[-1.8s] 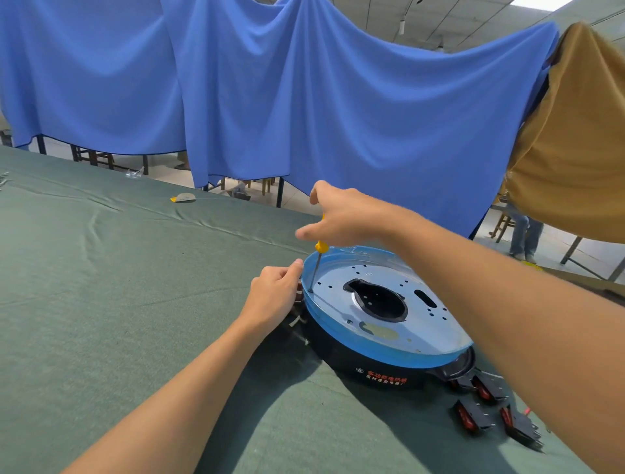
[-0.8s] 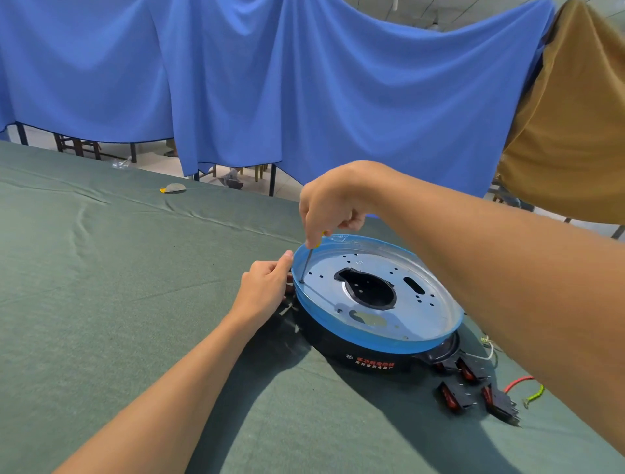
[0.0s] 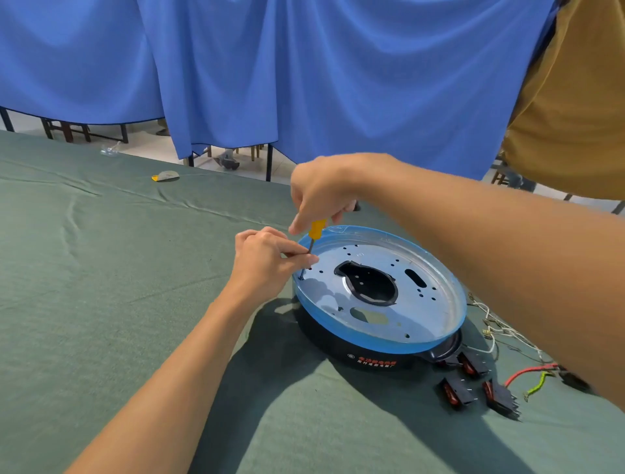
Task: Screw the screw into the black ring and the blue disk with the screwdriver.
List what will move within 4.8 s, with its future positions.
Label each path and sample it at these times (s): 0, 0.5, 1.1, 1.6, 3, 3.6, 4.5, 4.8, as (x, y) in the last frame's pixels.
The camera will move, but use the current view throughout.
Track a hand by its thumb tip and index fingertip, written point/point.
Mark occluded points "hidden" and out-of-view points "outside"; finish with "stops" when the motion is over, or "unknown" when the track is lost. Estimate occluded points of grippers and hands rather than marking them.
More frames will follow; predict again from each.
yellow-handled screwdriver: (315, 233) (316, 234) (310, 236) (302, 234) (310, 233) (316, 234) (316, 233) (309, 232)
right hand: (293, 227)/(313, 220) (306, 217)/(321, 228) (294, 231)/(314, 224) (290, 223)/(306, 219) (295, 216)/(315, 215) (299, 201)/(328, 206) (307, 204)/(321, 207) (302, 214)/(310, 215)

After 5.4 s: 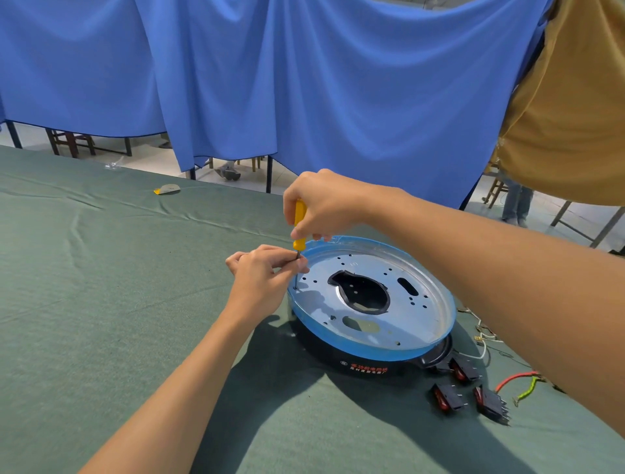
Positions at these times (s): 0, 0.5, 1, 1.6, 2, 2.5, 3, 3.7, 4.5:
yellow-handled screwdriver: (299, 242) (305, 243) (302, 245) (305, 248) (300, 248) (353, 180) (375, 298) (384, 289) (452, 279)
blue disk with black ring: (371, 303) (371, 303) (371, 303) (371, 303) (371, 303) (370, 304) (366, 304) (372, 303) (352, 275)
left hand: (302, 252)/(308, 262) (310, 260)/(310, 254) (309, 261)/(308, 256) (293, 253)/(304, 245) (265, 255)/(280, 267) (300, 255)/(287, 285) (297, 262)/(294, 284) (303, 282)/(301, 283) (274, 263)/(264, 256)
right hand: (290, 232)/(299, 226) (283, 220)/(309, 224) (283, 233)/(302, 231) (291, 235)/(307, 238) (289, 240)/(293, 232) (356, 166)/(363, 172) (330, 278)/(339, 285) (336, 266)/(346, 274) (407, 243)/(405, 246)

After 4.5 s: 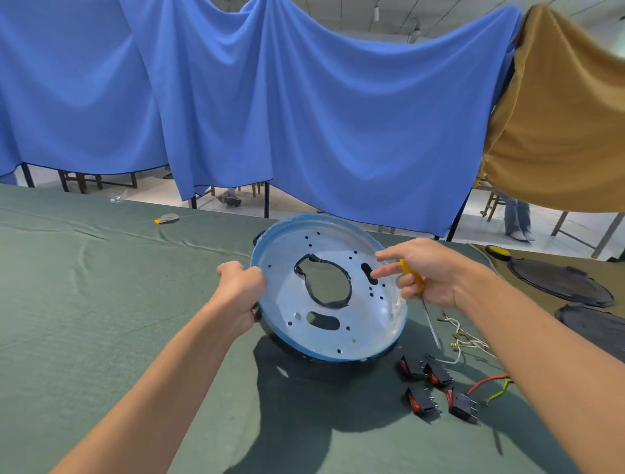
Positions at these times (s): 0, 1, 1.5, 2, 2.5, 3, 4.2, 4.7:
yellow-handled screwdriver: (420, 288) (495, 318) (430, 343) (406, 347) (431, 333) (486, 326) (446, 289) (443, 292)
blue disk with black ring: (328, 288) (338, 268) (334, 300) (323, 298) (320, 291) (320, 285) (316, 275) (317, 276)
left hand: (259, 281)/(251, 275) (302, 274)/(319, 279) (339, 353)/(317, 322) (325, 295)/(313, 302) (360, 294)/(350, 293) (353, 308)/(354, 278) (347, 294)/(353, 285) (350, 285)/(351, 285)
right hand: (377, 257)/(377, 259) (452, 281)/(448, 283) (393, 292)/(396, 319) (371, 313)/(377, 314) (397, 295)/(393, 302) (464, 292)/(457, 297) (447, 299)/(442, 298) (441, 297)/(444, 298)

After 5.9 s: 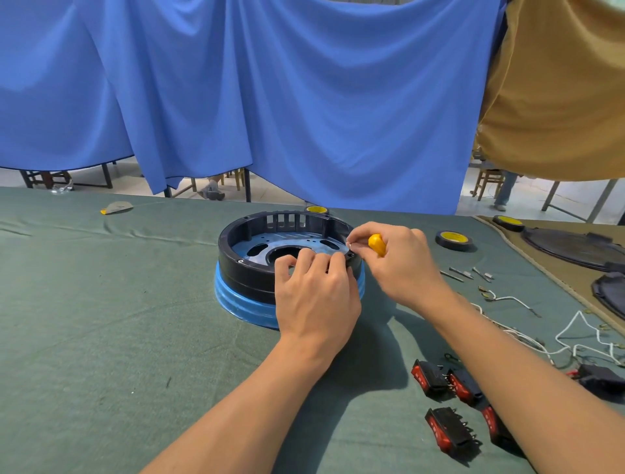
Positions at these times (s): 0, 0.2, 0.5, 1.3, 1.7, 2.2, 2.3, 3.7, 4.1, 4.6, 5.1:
yellow-handled screwdriver: (377, 244) (377, 247) (376, 247) (380, 246) (375, 248) (454, 256) (450, 265) (395, 304) (400, 301) (426, 279) (432, 258)
blue disk with black ring: (288, 266) (289, 266) (288, 266) (288, 266) (288, 267) (291, 267) (292, 267) (288, 260) (290, 260) (295, 235) (312, 189)
long silver screw: hidden hidden hidden hidden hidden hidden hidden (370, 269) (374, 268) (393, 233) (394, 208)
left hand: (344, 270)/(335, 272) (343, 268)/(336, 271) (343, 268)/(335, 272) (344, 269)/(336, 271) (341, 271)/(334, 269) (340, 280)/(341, 258) (339, 286)/(339, 262) (337, 285)/(333, 257) (355, 305)/(337, 248) (329, 282)/(312, 213) (322, 172)/(269, 130)
right hand: (352, 242)/(347, 243) (350, 245)/(346, 245) (351, 245)/(346, 245) (358, 248)/(348, 250) (366, 250)/(346, 257) (457, 269)/(458, 270) (453, 277)/(457, 274) (369, 280)/(361, 276) (372, 273)/(369, 272) (390, 239)/(389, 239) (396, 218)/(388, 213)

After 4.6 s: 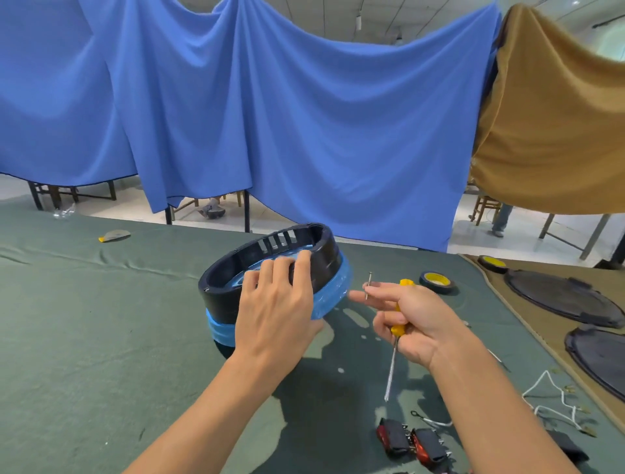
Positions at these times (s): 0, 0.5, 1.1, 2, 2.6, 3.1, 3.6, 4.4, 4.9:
yellow-handled screwdriver: (397, 332) (400, 316) (377, 321) (289, 260) (260, 282) (254, 281) (260, 282) (251, 288) (256, 287)
blue disk with black ring: (275, 283) (285, 252) (290, 305) (301, 322) (314, 332) stops
long silver screw: (368, 285) (367, 264) (324, 274) (267, 292) (242, 309) (243, 309) (244, 314) hidden hidden
left hand: (306, 330)/(292, 264) (294, 240)/(251, 195) (234, 282)/(234, 292) (229, 290)/(249, 328) (237, 302)/(256, 345) (237, 303)/(258, 346) (239, 307)/(252, 345) (237, 300)/(258, 343) (238, 301)/(253, 346)
right hand: (365, 291)/(365, 290) (369, 274)/(362, 269) (330, 286)/(317, 269) (264, 278)/(272, 282) (248, 295)/(240, 300) (251, 295)/(242, 302) (255, 297)/(242, 306) (243, 306)/(251, 304) (246, 307)/(240, 308)

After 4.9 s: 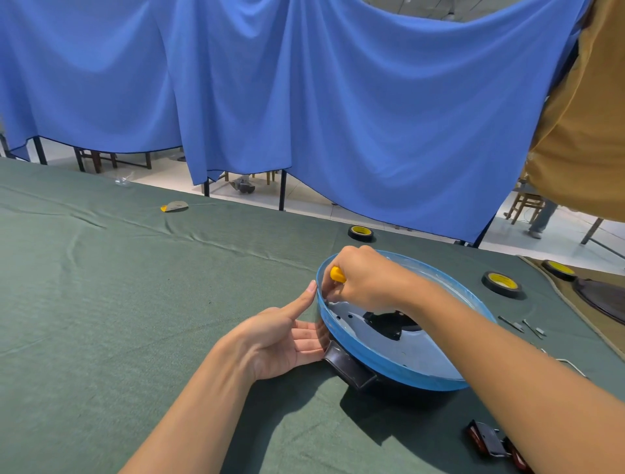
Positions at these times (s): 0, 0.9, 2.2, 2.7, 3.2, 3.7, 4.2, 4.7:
yellow-handled screwdriver: (338, 275) (338, 280) (373, 266) (352, 276) (351, 278) (342, 277) (346, 274) (345, 270)
blue disk with black ring: (402, 324) (404, 325) (414, 345) stops
left hand: (327, 287)/(338, 333) (328, 287)/(340, 332) (333, 300)/(314, 311) (330, 307)/(333, 304) (331, 306)/(334, 301) (354, 314)/(350, 303) (362, 288)/(359, 279) (370, 283)/(345, 280)
right hand: (328, 293)/(321, 293) (325, 300)/(324, 297) (362, 234)/(366, 223) (340, 242)/(340, 227) (340, 245)/(340, 228) (329, 237)/(338, 205) (328, 235)/(330, 213) (335, 238)/(333, 223)

